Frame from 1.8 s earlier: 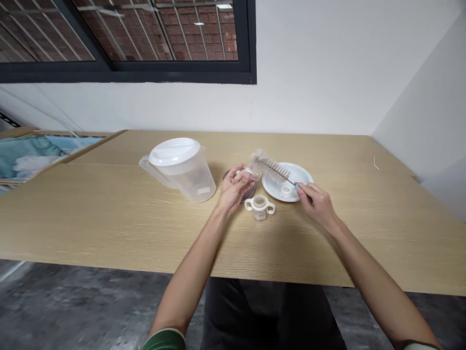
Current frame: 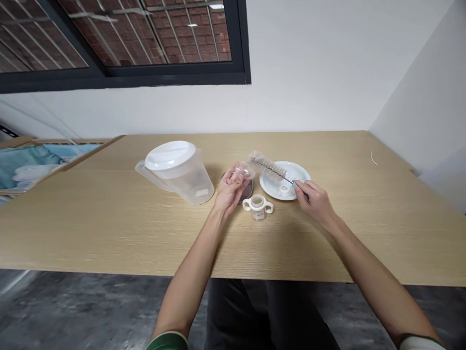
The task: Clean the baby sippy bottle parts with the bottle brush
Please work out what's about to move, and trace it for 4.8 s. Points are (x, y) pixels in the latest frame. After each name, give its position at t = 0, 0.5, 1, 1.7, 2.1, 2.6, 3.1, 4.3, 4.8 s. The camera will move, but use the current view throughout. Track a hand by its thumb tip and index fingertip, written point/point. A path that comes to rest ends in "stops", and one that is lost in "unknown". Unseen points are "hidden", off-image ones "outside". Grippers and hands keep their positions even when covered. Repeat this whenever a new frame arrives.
bottle brush with blue handle: (279, 175) (281, 173) (281, 170) (280, 175) (276, 179) (275, 181) (275, 184) (278, 186) (275, 182)
clear plastic bottle cap: (245, 172) (240, 173) (241, 170) (236, 165) (236, 166) (238, 168) (247, 174) stops
left hand: (244, 175)/(238, 164) (245, 175)/(240, 165) (235, 166)/(244, 169) (235, 167)/(236, 169) (235, 168)/(237, 169) (240, 172)/(238, 170) (248, 179)/(246, 174) (251, 183)/(250, 174) (249, 176)/(246, 179)
right hand: (297, 189)/(290, 183) (299, 187)/(292, 182) (300, 188)/(293, 180) (299, 189)/(293, 182) (298, 191)/(291, 184) (295, 193)/(291, 185) (293, 194)/(296, 189) (295, 191)/(294, 198) (294, 192)/(292, 189)

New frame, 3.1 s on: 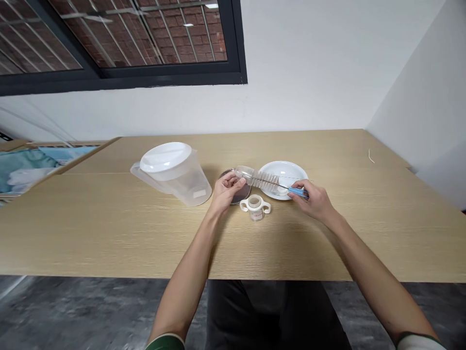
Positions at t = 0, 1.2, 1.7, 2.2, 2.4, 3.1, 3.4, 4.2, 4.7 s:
left hand: (244, 180)/(243, 175) (248, 184)/(246, 175) (246, 177)/(243, 179) (247, 181)/(245, 174) (244, 178)/(243, 173) (245, 179)/(243, 174) (244, 176)/(237, 184) (245, 181)/(244, 174) (243, 177)/(242, 175)

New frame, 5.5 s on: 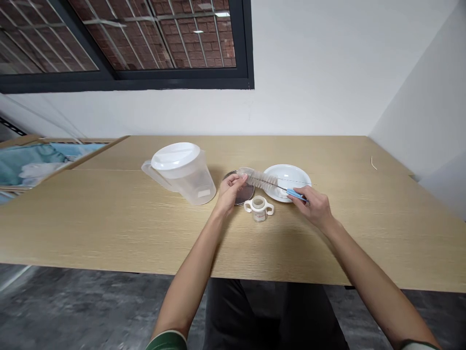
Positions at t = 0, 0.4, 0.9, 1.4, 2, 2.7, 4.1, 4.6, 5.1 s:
bottle brush with blue handle: (272, 185) (274, 187) (278, 186) (288, 178) (294, 171) (295, 170) (332, 154) (334, 154) (321, 154)
clear plastic bottle cap: (245, 176) (247, 177) (243, 174) (234, 172) (233, 179) (233, 179) (234, 179) (234, 179) hidden
white bottle collar ring: (285, 193) (285, 193) (285, 193) (285, 193) (285, 193) (285, 193) hidden (288, 186) (282, 173)
left hand: (247, 176)/(245, 182) (248, 175)/(246, 183) (244, 175)/(243, 174) (237, 171)/(235, 171) (236, 179)/(231, 171) (236, 180)/(231, 171) (287, 190)/(285, 185) (286, 196)/(284, 188) (280, 179)/(276, 167)
right hand: (292, 197)/(293, 195) (291, 197)/(293, 195) (295, 195)/(294, 198) (304, 188)/(303, 192) (311, 183)/(308, 187) (312, 181)/(310, 188) (346, 166)/(330, 174) (347, 165)/(330, 173) (336, 167)/(324, 173)

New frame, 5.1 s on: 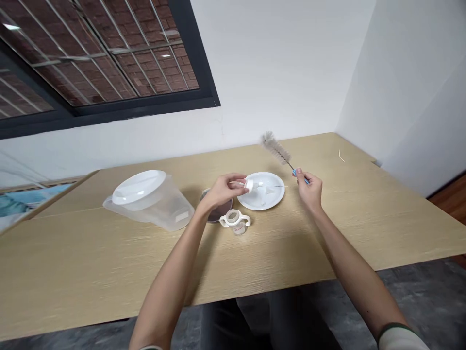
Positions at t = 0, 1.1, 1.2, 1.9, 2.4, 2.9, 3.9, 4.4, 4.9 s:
bottle brush with blue handle: (285, 159) (252, 190) (250, 194) (253, 189) (250, 195) stops
white bottle collar ring: (249, 185) (218, 195) stops
left hand: (249, 191)/(247, 178) (216, 200)/(213, 190) (217, 201)/(212, 190) (216, 202)/(208, 191) (217, 203)/(208, 193) (216, 201)/(210, 192) (220, 204)/(214, 189) stops
right hand: (298, 170)/(292, 176) (268, 200)/(266, 196) (266, 203)/(263, 199) (269, 199)/(266, 196) (267, 202)/(263, 198) stops

